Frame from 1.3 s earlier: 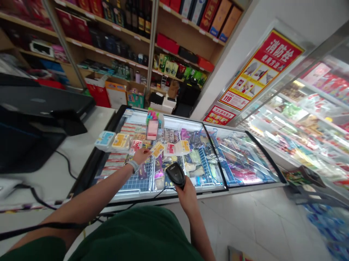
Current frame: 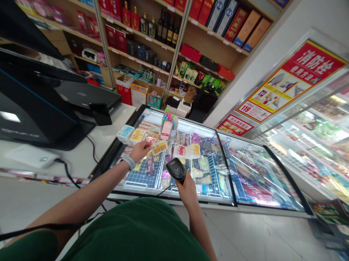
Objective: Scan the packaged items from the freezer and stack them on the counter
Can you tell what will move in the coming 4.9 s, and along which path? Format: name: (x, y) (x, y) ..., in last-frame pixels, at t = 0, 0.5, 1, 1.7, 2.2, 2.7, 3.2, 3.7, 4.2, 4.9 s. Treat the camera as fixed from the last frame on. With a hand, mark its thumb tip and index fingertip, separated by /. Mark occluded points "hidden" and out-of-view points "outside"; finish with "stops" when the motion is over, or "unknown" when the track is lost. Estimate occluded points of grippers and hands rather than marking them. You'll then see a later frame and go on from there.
black handheld barcode scanner: (176, 170) (176, 169) (176, 171) (183, 175) (191, 180) (193, 183) (184, 177) (177, 172) stops
clear pack with yellow label: (159, 148) (158, 147) (155, 145) (151, 142) stops
clear pack with red label: (181, 150) (181, 150) (181, 150) (181, 150) (181, 150) (175, 150) (170, 150) (160, 151) (158, 150) (156, 146)
right hand: (178, 179)/(179, 173) (177, 179)/(179, 174) (178, 180)/(179, 177) (183, 183)/(185, 179) (191, 191)/(194, 187) (193, 193)/(195, 190) (185, 187)/(187, 183) (178, 182)/(179, 177) (176, 181)/(177, 176) (178, 179)/(179, 174)

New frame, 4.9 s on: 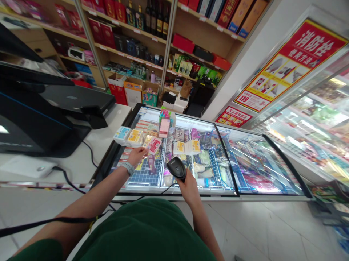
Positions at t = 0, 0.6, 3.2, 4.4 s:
clear pack with red label: (154, 146) (149, 142) stops
clear pack with yellow label: (179, 147) (179, 147) (156, 149) (153, 149)

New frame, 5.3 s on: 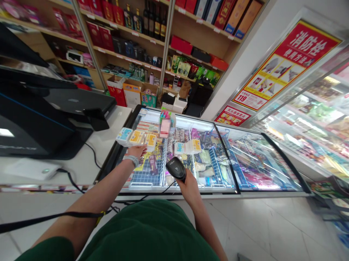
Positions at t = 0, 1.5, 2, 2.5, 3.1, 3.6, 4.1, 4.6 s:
black handheld barcode scanner: (176, 168) (201, 185) (196, 180) (188, 173) (173, 168) stops
clear pack with blue label: (179, 147) (179, 147) (178, 148) (170, 150) (158, 153) (158, 152) (153, 143) (150, 140)
right hand: (179, 178)/(180, 174) (200, 194)/(202, 190) (196, 189)/(199, 185) (190, 183)/(191, 179) (177, 177)/(178, 173) stops

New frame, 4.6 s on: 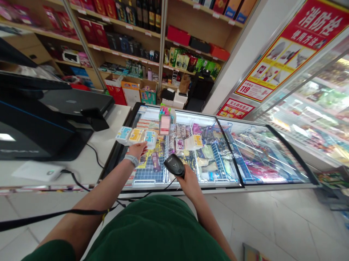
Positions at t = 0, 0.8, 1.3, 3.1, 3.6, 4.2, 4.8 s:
black handheld barcode scanner: (174, 165) (184, 167) (200, 177) (188, 171) (174, 168) (174, 167) (174, 165)
clear pack with purple label: (180, 144) (180, 144) (180, 144) hidden (155, 152) (150, 152) (149, 149)
left hand: (148, 142)/(146, 146) (168, 152)/(166, 157) (184, 152)/(179, 144) unknown
right hand: (178, 174)/(179, 170) (186, 176)/(188, 172) (200, 187)/(203, 183) (191, 181)/(192, 178) (178, 179)/(179, 174) (178, 176)/(178, 172) (179, 175)/(179, 170)

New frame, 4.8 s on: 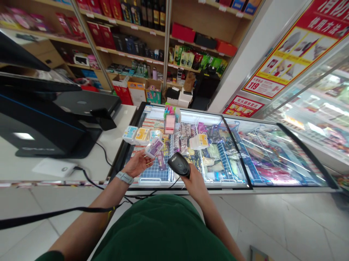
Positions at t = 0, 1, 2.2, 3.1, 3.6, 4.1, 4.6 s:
black handheld barcode scanner: (179, 165) (179, 167) (208, 175) (213, 175) (205, 167) (203, 165) (201, 165)
clear pack with purple label: (154, 148) (129, 132) (135, 133) stops
clear pack with yellow label: (202, 141) (202, 141) hidden hidden (183, 143) (178, 144) (174, 145)
left hand: (145, 150)/(151, 152) (132, 138)/(126, 133) unknown
right hand: (184, 174)/(184, 170) (183, 175)/(184, 172) (209, 187)/(211, 182) (217, 186)/(218, 182) (208, 178)/(209, 173) (208, 176)/(208, 170) (207, 175)/(206, 169)

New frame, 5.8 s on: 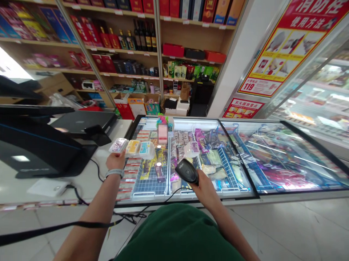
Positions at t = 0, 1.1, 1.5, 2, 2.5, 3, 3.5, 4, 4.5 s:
black handheld barcode scanner: (187, 171) (218, 179) (213, 178) (210, 175) (207, 174) (192, 170) (184, 170) stops
clear pack with purple label: (193, 148) (193, 148) (193, 148) (192, 147) (181, 148) (166, 148) (157, 150) (158, 151) (137, 147)
left hand: (125, 150)/(123, 157) (195, 152)/(189, 155) (188, 150)/(186, 153) (190, 151)/(188, 153) unknown
right hand: (192, 181)/(192, 176) (218, 189)/(220, 186) (214, 187)/(216, 184) (212, 186)/(214, 184) (209, 184)/(211, 180) (196, 180)/(197, 175) (190, 180)/(189, 173) stops

